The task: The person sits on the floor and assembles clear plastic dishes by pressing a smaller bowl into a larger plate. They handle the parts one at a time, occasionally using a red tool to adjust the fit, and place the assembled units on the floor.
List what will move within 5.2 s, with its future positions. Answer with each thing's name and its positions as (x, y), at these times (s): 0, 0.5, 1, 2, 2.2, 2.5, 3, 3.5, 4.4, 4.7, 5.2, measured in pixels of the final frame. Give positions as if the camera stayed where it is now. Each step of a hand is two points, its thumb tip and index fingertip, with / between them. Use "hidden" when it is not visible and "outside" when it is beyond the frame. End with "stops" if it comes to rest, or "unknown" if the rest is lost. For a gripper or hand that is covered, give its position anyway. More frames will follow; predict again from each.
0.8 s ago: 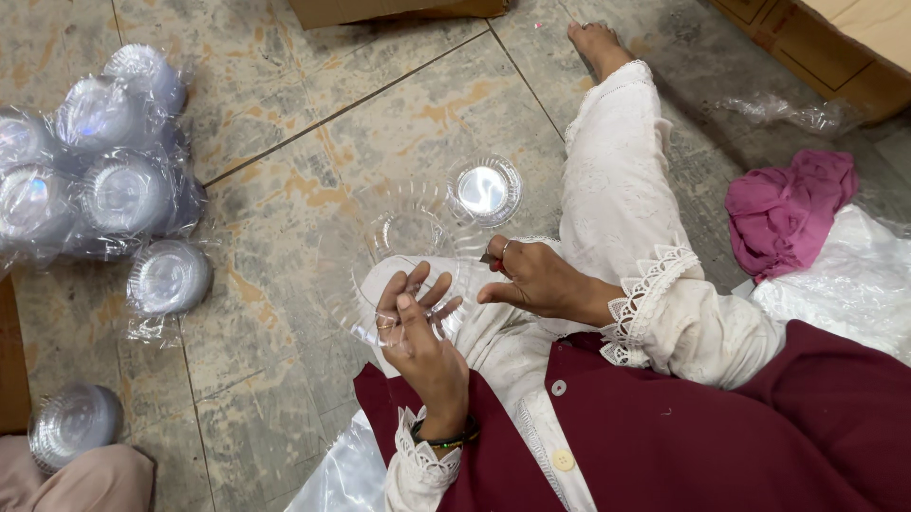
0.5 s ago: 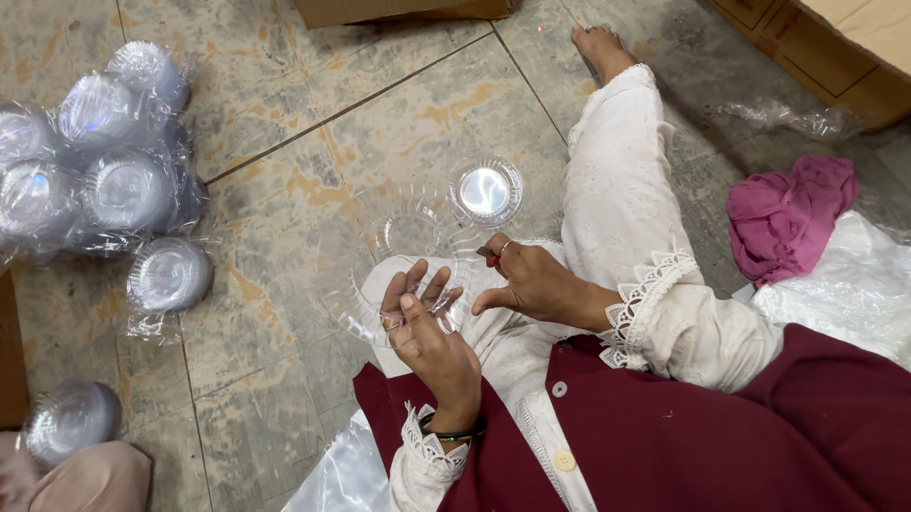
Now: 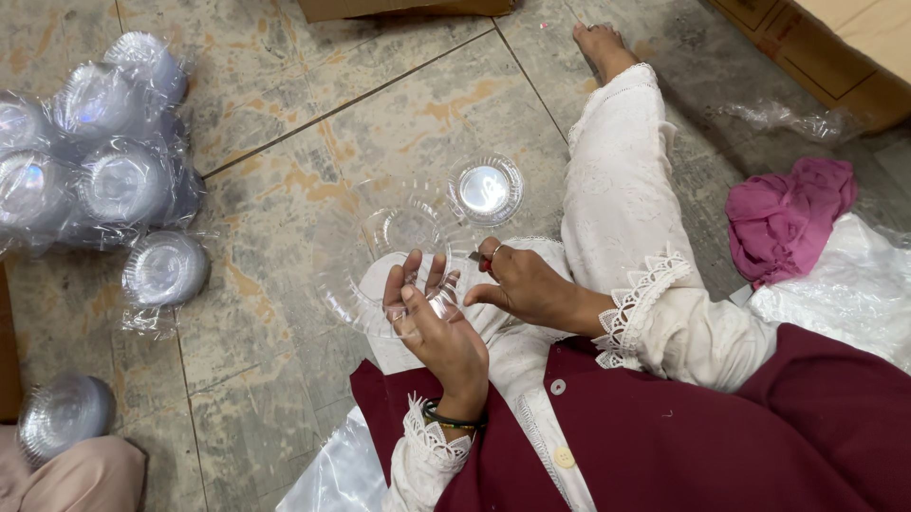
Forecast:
clear ribbed plastic plate: (390, 259) (396, 248) (357, 215) (412, 214) stops
clear ribbed plastic plate: (485, 189) (485, 189) (485, 189) (480, 182) (467, 171) (448, 181) (453, 231) (446, 278) (442, 247) (436, 231) (439, 211)
red utility knife: (485, 263) (481, 268) (564, 227) (593, 187) (591, 196) (588, 200) (555, 219) (557, 238) (543, 241) (536, 237) (538, 224)
left hand: (407, 291)/(401, 269) (411, 279)/(404, 258) (350, 223)/(340, 221) (432, 172)/(436, 176) (413, 171)/(417, 179) (393, 201)/(397, 206) (426, 246)/(420, 223) (414, 293)/(425, 278) (416, 280)/(422, 259) (422, 272)/(421, 251) (433, 257)/(424, 233)
right hand: (467, 304)/(482, 259) (459, 303)/(480, 264) (529, 204)/(532, 210) (595, 147)/(591, 172) (589, 161)/(585, 181) (582, 164)/(579, 180) (522, 208)/(525, 208) (548, 301)/(537, 221) (531, 295)/(544, 243) (518, 291)/(536, 237) (508, 291)/(533, 218)

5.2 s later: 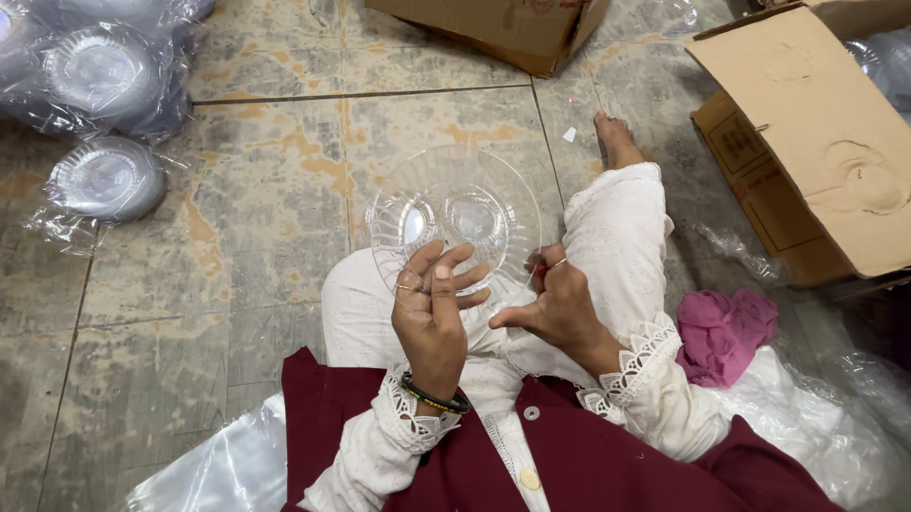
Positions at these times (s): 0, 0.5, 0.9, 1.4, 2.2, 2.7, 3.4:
clear ribbed plastic plate: (457, 229) (457, 232) (445, 226) (443, 226) (447, 211) (441, 201) (445, 209)
red utility knife: (541, 273) (541, 273) (529, 269) (522, 271) (510, 264) (494, 256) (531, 254)
left hand: (442, 270)/(439, 244) (440, 266)/(442, 246) (435, 263)/(434, 241) (439, 261)/(432, 241) (448, 241)/(443, 223) (440, 232)/(438, 214) (446, 245)/(462, 223)
right hand: (494, 326)/(536, 266) (504, 318)/(536, 275) (491, 316)/(530, 268) (486, 302)/(520, 264) (478, 281)/(512, 255) (472, 260)/(496, 253) (504, 225)/(507, 224)

